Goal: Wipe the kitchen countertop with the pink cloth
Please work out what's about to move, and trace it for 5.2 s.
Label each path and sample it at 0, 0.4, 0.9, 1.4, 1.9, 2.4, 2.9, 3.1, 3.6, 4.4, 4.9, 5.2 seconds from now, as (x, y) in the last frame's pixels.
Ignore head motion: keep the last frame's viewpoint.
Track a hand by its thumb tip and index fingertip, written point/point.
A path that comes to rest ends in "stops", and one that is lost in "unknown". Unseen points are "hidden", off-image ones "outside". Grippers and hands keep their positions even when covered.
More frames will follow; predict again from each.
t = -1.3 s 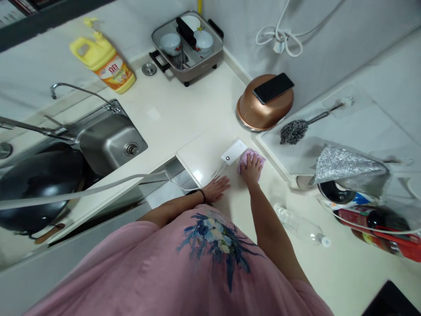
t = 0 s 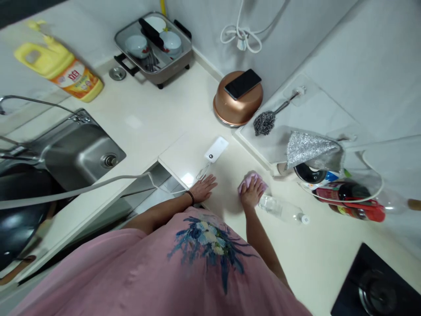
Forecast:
pink cloth: (253, 183) (251, 168) (225, 172) (245, 181) (216, 193) (258, 233) (231, 203) (229, 204) (228, 207) (232, 191) (220, 195) (230, 175)
left hand: (210, 194)/(217, 185) (210, 194)/(217, 184) (211, 195)/(217, 183) (212, 195)/(217, 183) (213, 193)/(216, 180) (228, 176)/(235, 184) (228, 174)/(234, 176) (223, 172)/(229, 172) (230, 173)/(230, 170) (213, 190)/(210, 189) (207, 193)/(210, 188) (208, 193)/(210, 187)
right hand: (245, 185)/(254, 178) (244, 167)/(253, 162) (217, 179)/(219, 167) (237, 186)/(243, 177) (206, 203)/(205, 191) (250, 235)/(259, 226) (221, 205)/(225, 197) (219, 204)/(222, 201) (215, 203)/(215, 205) (225, 201)/(228, 190) (215, 203)/(214, 190) (222, 179)/(224, 168)

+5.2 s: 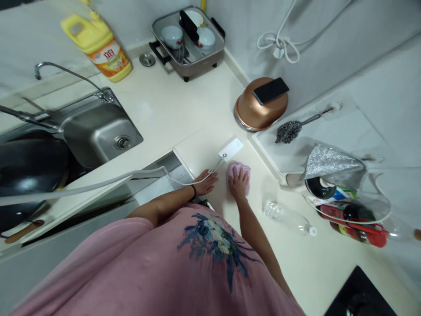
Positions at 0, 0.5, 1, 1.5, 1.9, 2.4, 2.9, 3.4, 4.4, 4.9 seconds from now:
pink cloth: (239, 176) (267, 183) (233, 190) (253, 192) (247, 195) (255, 193) (241, 203) (249, 174) (250, 161) (231, 185)
right hand: (230, 179)/(234, 169) (261, 183)/(269, 179) (227, 196)/(230, 184) (245, 194)/(253, 187) (240, 199)/(246, 189) (247, 194)/(255, 186) (233, 207)/(238, 196) (240, 176)/(248, 167) (242, 164)/(248, 155) (224, 190)/(225, 178)

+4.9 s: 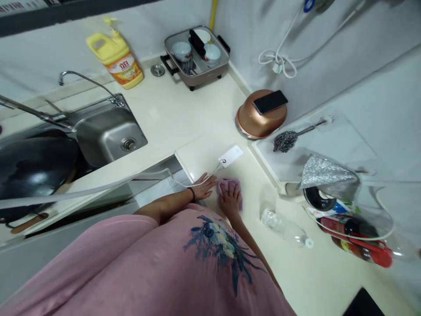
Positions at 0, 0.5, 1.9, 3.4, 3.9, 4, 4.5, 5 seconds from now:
pink cloth: (230, 190) (250, 189) (239, 220) (239, 206) (238, 214) (249, 206) (247, 200) (247, 175)
left hand: (211, 192)/(218, 183) (213, 194)/(218, 181) (230, 184)/(238, 184) (209, 186)/(213, 182) (208, 181)/(211, 176) stops
right hand: (222, 196)/(224, 184) (241, 190)/(248, 181) (229, 225)/(234, 213) (231, 208)/(238, 198) (230, 216)/(234, 207) (240, 206)/(248, 199) (238, 200)/(245, 193) (238, 176)/(243, 168)

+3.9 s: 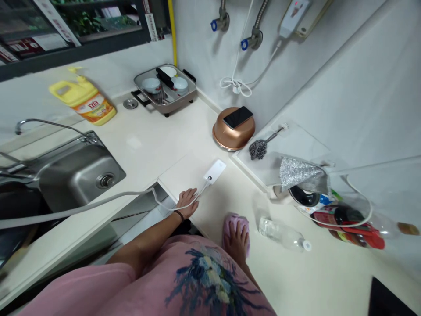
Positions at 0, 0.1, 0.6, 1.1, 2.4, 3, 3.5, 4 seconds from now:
pink cloth: (236, 230) (245, 219) (241, 213) (235, 187) (208, 209) (265, 269) (227, 224) (253, 248)
right hand: (228, 235)/(231, 223) (236, 221)/(242, 211) (233, 215)/(238, 205) (228, 190)/(231, 180) (200, 216)/(201, 202) (252, 264)/(258, 249) (219, 236)/(222, 221) (241, 244)/(249, 234)

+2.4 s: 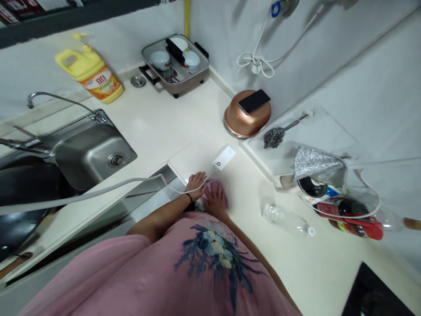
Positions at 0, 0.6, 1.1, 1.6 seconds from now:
pink cloth: (214, 193) (265, 248) (232, 207) (256, 231)
right hand: (207, 199)/(208, 186) (253, 243)/(260, 232) (225, 218)/(227, 205) (244, 226)/(252, 218)

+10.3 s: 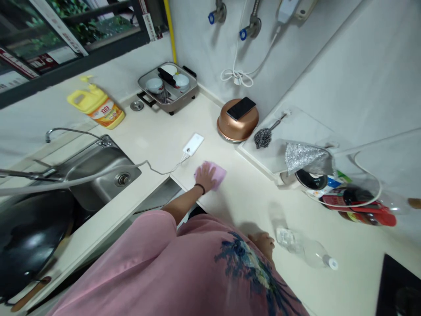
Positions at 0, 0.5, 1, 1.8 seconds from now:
pink cloth: (211, 174) (219, 187) (201, 174) (192, 175)
clear plastic bottle: (305, 248) (305, 248) (303, 248) (238, 206)
left hand: (214, 180)/(213, 168) (222, 195)/(223, 181) (206, 180)/(203, 168) (198, 179)/(194, 168)

